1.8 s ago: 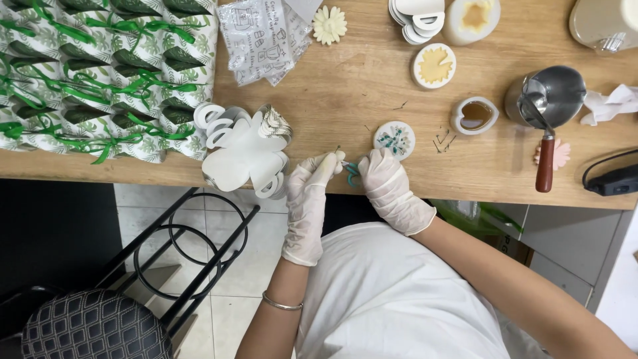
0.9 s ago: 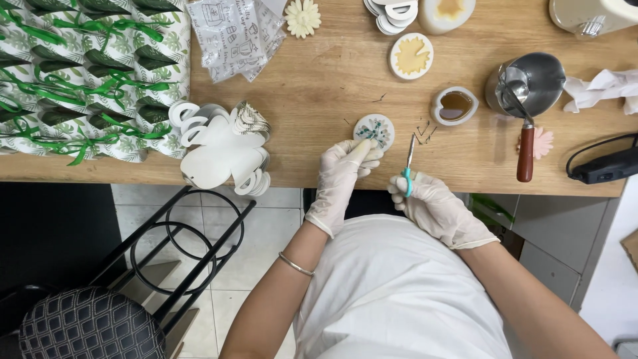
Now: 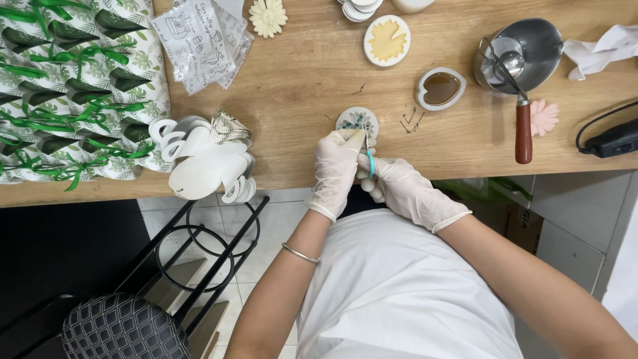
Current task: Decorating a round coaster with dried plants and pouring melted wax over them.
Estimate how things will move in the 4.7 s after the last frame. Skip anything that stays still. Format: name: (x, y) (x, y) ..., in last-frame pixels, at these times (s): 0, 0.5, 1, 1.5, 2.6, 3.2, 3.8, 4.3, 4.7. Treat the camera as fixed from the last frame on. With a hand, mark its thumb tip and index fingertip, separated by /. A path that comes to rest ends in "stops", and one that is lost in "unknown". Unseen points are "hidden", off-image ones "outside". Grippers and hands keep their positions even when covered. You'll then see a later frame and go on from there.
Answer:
small teal-handled scissors: (370, 154) (370, 149) (374, 147) (412, 148) (470, 135) (462, 145) stops
metal tweezers: hidden hidden hidden hidden hidden hidden hidden (599, 39) (581, 69)
thin dried plant sprig: (362, 128) (361, 126) (360, 125) (326, 115) hidden hidden hidden hidden hidden
left hand: (362, 131)/(366, 135) (360, 129)/(358, 136) (360, 129)/(358, 134) (319, 113)/(314, 113) (328, 177)/(319, 157) (333, 177)/(325, 161) (331, 178)/(323, 163) (335, 176)/(326, 159) (332, 169)/(322, 154)
right hand: (361, 156)/(361, 175) (362, 151)/(365, 170) (366, 148)/(364, 162) (402, 151)/(404, 168) (453, 146)/(473, 145) (479, 132)/(487, 131) (507, 90)/(531, 82) (598, 37)/(604, 43) (585, 56)/(595, 54)

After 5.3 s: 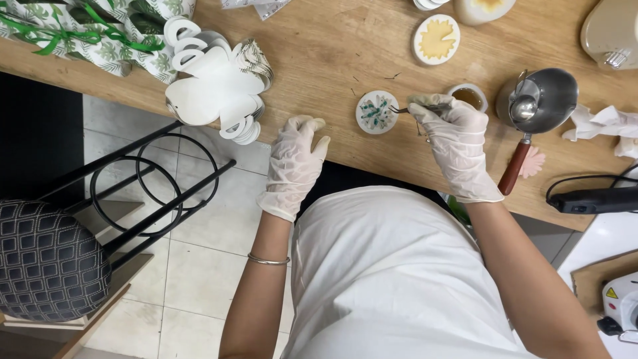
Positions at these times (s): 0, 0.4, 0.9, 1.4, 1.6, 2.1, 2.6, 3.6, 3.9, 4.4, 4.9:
metal tweezers: (421, 109) (411, 108) (410, 100) (409, 100) (412, 96) (408, 91) (407, 95) (410, 104) (415, 109) (396, 102) (401, 94)
right hand: (414, 109)/(416, 101) (400, 111)/(402, 102) (399, 102)/(403, 94) (399, 103)/(403, 95) (401, 98)/(405, 92) (396, 93)/(400, 84) (394, 97)/(399, 87) (395, 107)/(398, 98) (403, 111)/(408, 103) (382, 109)/(388, 97) (391, 94)/(393, 88)

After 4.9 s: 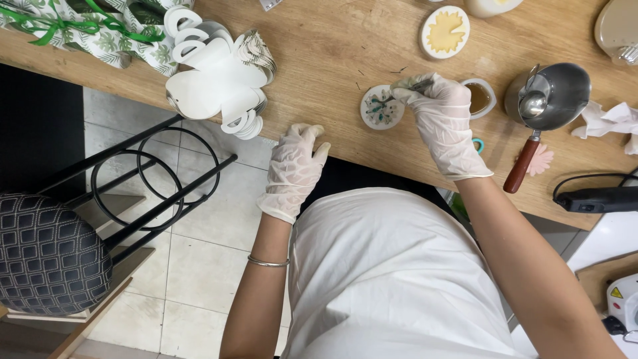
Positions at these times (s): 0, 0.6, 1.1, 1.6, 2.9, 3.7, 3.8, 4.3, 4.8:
metal tweezers: (406, 93) (431, 107) (418, 95) (415, 91) (426, 96) (424, 97) (425, 89) stops
right hand: (395, 92)/(397, 87) (427, 101)/(433, 98) (409, 90)/(415, 92) (401, 88)/(410, 90) (415, 98)/(419, 90) (412, 101)/(417, 93) (413, 96)/(419, 89) (414, 82)/(420, 77) (416, 89)/(420, 82)

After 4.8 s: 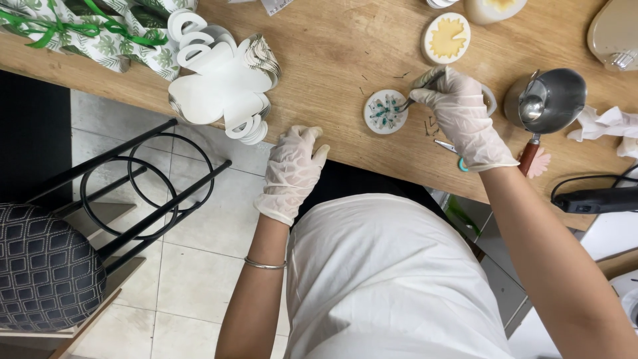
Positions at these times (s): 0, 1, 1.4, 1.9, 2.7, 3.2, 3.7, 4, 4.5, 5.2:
metal tweezers: (422, 90) (416, 96) (423, 94) (417, 106) (416, 96) (416, 94) (418, 90) (411, 92) (412, 97) (410, 108)
left hand: (327, 148)/(318, 132) (325, 147)/(316, 132) (327, 148)/(318, 132) (330, 148)/(321, 132) (330, 147)/(321, 131) (329, 147)/(320, 131) (327, 149)/(317, 133) (327, 149)/(317, 134) (329, 149)/(319, 133) (360, 153)/(365, 125)
right hand: (413, 94)/(418, 87) (402, 103)/(410, 97) (408, 100)/(417, 95) (405, 109)/(410, 102) (403, 105)/(410, 97) (405, 92)/(420, 96) (406, 92)/(414, 94) (401, 95)/(408, 93) (400, 105)/(410, 100) (399, 115)/(404, 108)

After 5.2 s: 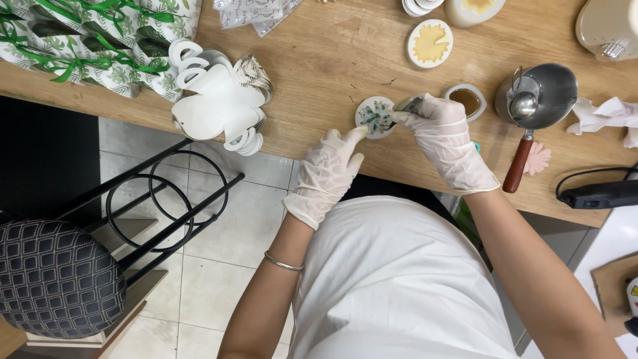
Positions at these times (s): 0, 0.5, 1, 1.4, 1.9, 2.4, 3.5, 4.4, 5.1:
small teal-handled scissors: (454, 148) (454, 148) (454, 148) (454, 148) (458, 150) (455, 150) (456, 194) (407, 147) (399, 142)
metal tweezers: (407, 110) (450, 143) (445, 142) (437, 138) stops
left hand: (360, 157)/(363, 129) (371, 156)/(373, 114) (353, 160)/(345, 124) (351, 155)/(345, 123) (380, 107)/(367, 107) (371, 104)/(360, 106) (326, 158)/(325, 148) (316, 174)/(314, 166) (319, 177)/(316, 168)
right hand: (395, 118)/(400, 111) (440, 140)/(446, 137) (457, 146)/(446, 147) (457, 163)/(451, 174) (484, 152)/(481, 150) (473, 156)/(478, 149) (443, 205)/(457, 213) (410, 165)/(429, 150) (406, 161)/(423, 143)

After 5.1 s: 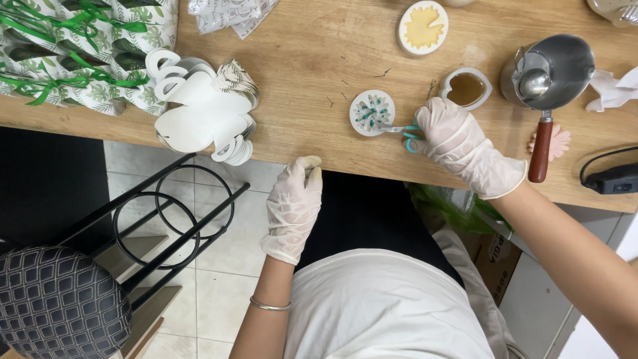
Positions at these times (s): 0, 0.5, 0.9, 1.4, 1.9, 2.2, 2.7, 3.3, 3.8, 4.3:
small teal-handled scissors: (405, 130) (403, 127) (402, 130) (402, 128) (417, 147) (431, 151) (434, 153) (434, 150) (431, 141) (444, 143)
left hand: (318, 172)/(315, 162) (317, 171)/(314, 163) (339, 157)/(337, 138) (369, 144)/(378, 120) (350, 147)/(364, 113) (356, 146)/(377, 118) (370, 143)/(382, 116) (356, 157)/(363, 138) (370, 147)/(389, 119) (380, 140)/(394, 102)
right hand: (411, 147)/(426, 125) (411, 145)/(427, 124) (411, 145)/(427, 125) (414, 135)/(429, 121) (429, 150)/(437, 143) (437, 164)/(447, 151) (438, 166)/(450, 156) (439, 163)/(452, 153) (437, 153)/(442, 155) (457, 152)/(466, 158)

